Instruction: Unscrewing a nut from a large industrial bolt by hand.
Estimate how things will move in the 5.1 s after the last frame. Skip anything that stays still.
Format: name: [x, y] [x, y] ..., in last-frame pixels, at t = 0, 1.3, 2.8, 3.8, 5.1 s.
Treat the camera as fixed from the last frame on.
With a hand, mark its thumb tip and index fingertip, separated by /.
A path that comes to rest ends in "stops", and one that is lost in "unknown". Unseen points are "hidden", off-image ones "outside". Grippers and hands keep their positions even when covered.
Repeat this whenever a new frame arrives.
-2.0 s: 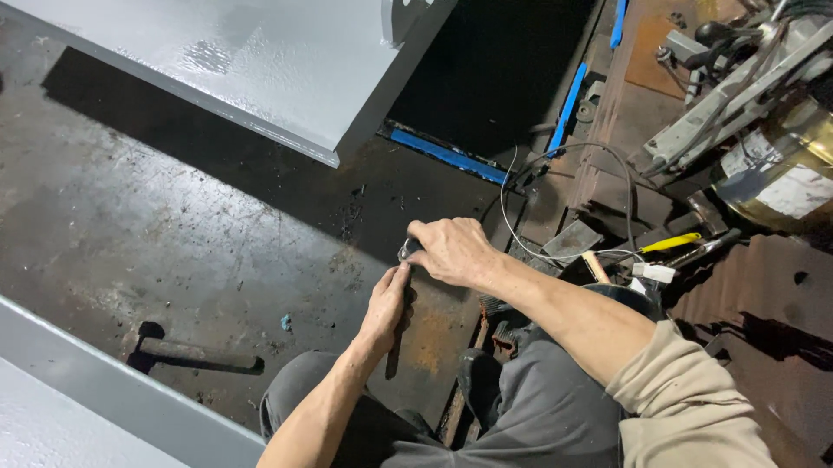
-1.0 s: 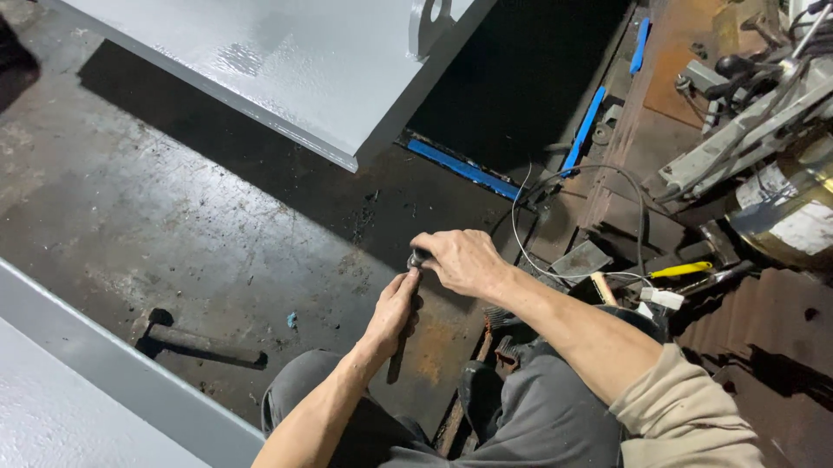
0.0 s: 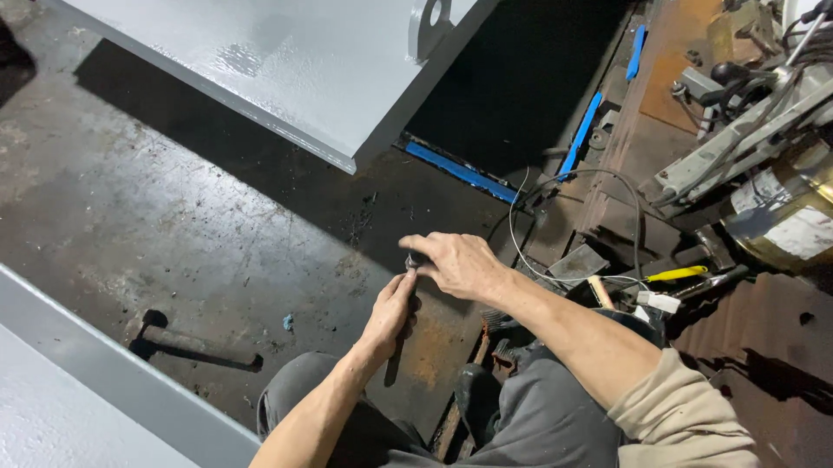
right hand: [414, 270]/[412, 240] [417, 271]/[441, 254] [420, 271]/[424, 253] [420, 272]/[420, 252] [419, 274]/[419, 244]

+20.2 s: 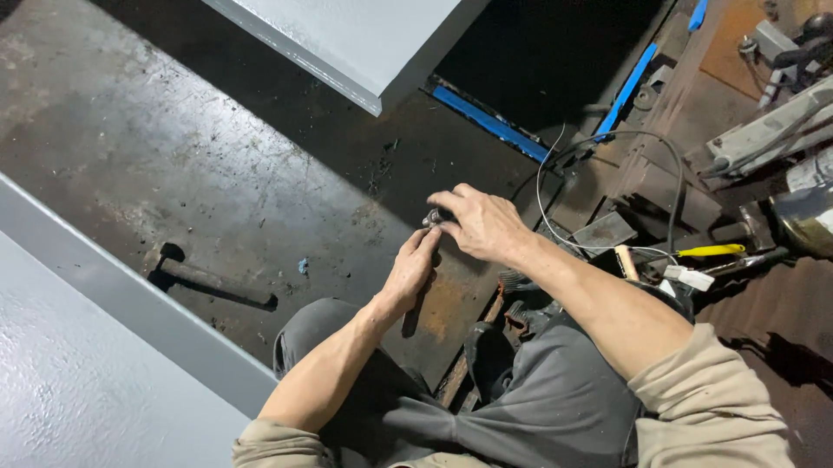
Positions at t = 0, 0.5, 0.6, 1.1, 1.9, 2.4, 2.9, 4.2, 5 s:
long dark steel wrench: [422, 283] [423, 284] [423, 285] [415, 274] [412, 273] [412, 273] [409, 268] [410, 268] [414, 277]
large steel bolt with hex nut: [436, 216] [435, 218] [434, 221] [428, 218] [435, 221] [436, 221] [440, 223] [444, 225] [447, 240]
left hand: [435, 232]/[441, 233] [437, 233]/[440, 235] [439, 236]/[440, 241] [447, 244]/[424, 230] [450, 249]/[427, 236] [451, 249]/[431, 233] [449, 254]/[432, 228] [447, 252]/[435, 226] [446, 253]/[431, 245]
right hand: [441, 226]/[435, 204] [442, 223]/[445, 207] [446, 229]/[438, 214] [451, 227]/[458, 220] [456, 237]/[465, 219] [450, 231]/[455, 218] [453, 234]/[457, 221] [461, 238]/[457, 227] [470, 241]/[445, 227]

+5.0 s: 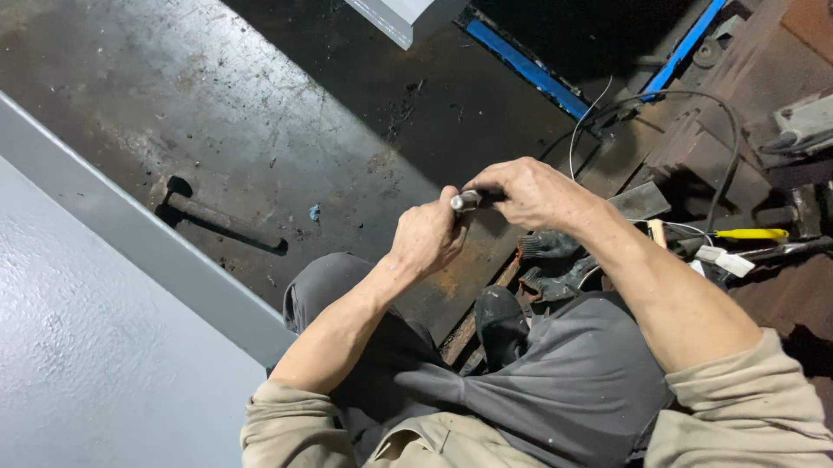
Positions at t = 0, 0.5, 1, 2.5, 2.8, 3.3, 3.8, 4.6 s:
long dark steel wrench: [429, 237] [431, 239] [433, 236] [404, 230] [398, 228] stops
large steel bolt with hex nut: [470, 200] [474, 208] [477, 206] [461, 215] [454, 208] [459, 209] stops
left hand: [466, 214]/[451, 204] [469, 222]/[459, 208] [469, 219]/[460, 211] [444, 226]/[438, 219] [443, 222]/[430, 205] [450, 229]/[434, 206] stops
right hand: [496, 203]/[469, 186] [490, 211]/[479, 191] [493, 209]/[483, 196] [466, 222]/[466, 210] [460, 221]/[458, 208] [465, 221]/[455, 214] [473, 219]/[455, 208] [471, 218]/[467, 209]

